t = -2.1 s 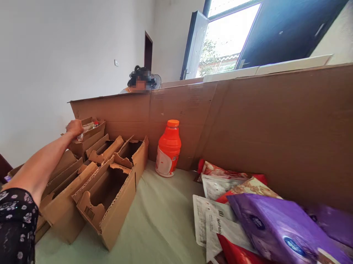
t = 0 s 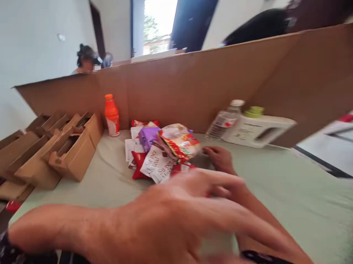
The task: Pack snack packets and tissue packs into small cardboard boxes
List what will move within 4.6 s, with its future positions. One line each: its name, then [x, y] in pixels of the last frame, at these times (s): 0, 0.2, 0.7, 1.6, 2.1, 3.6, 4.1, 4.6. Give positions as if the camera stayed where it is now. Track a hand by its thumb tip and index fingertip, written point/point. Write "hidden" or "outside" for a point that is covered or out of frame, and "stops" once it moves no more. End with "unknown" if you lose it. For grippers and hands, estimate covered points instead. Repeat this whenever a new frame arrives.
small cardboard box with notched flaps: [73, 153] [73, 153] [73, 153] [106, 201] [133, 203] [130, 199] [127, 199] [121, 201]
right hand: [204, 143]/[203, 144] [214, 154]/[213, 155] [233, 188]/[239, 189] [139, 226]/[136, 205] [159, 241]/[164, 218] unknown

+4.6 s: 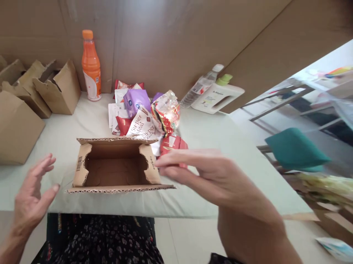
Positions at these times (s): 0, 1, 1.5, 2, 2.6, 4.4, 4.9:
clear and red rice cracker bag: [166, 112] [166, 112] [174, 115] [155, 130] [122, 156] [121, 167] [123, 161]
small cardboard box with notched flaps: [117, 166] [124, 167] [127, 168] [117, 176] [120, 184] [127, 174] [124, 166]
right hand: [164, 164]/[152, 169] [182, 114]/[170, 104] [185, 99]/[183, 101] unknown

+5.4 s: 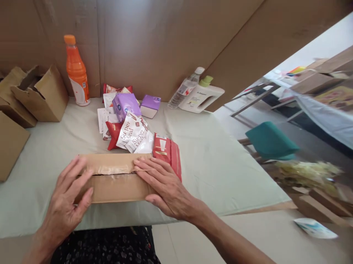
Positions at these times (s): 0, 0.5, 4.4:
small cardboard box with notched flaps: [115, 177] [119, 174] [191, 124]
left hand: [87, 186]/[92, 169] [86, 183]/[97, 173] [94, 156]/[92, 148]
right hand: [142, 196]/[129, 166] [140, 204]/[128, 174] [23, 136]/[24, 129]

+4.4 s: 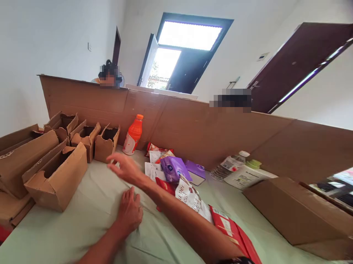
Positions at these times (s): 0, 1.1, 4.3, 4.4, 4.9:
large red snack packet: [234, 235] [234, 235] outside outside outside
right hand: [107, 167]/[106, 161] outside unknown

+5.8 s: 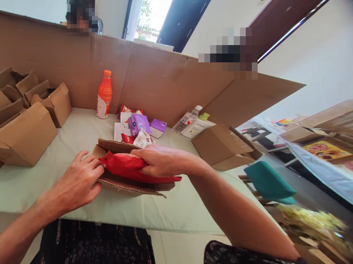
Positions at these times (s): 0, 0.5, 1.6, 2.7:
small brown cardboard box: [132, 172] [133, 171] [130, 165] [119, 163]
large red snack packet: [132, 167] [135, 164] [127, 178] [123, 174]
left hand: [95, 179]/[100, 179] [99, 185]/[100, 186] [105, 188]/[111, 182] [101, 177]/[113, 170]
right hand: [147, 169]/[141, 167] [145, 164]/[141, 163] [136, 171]/[127, 172] [160, 165]/[153, 152]

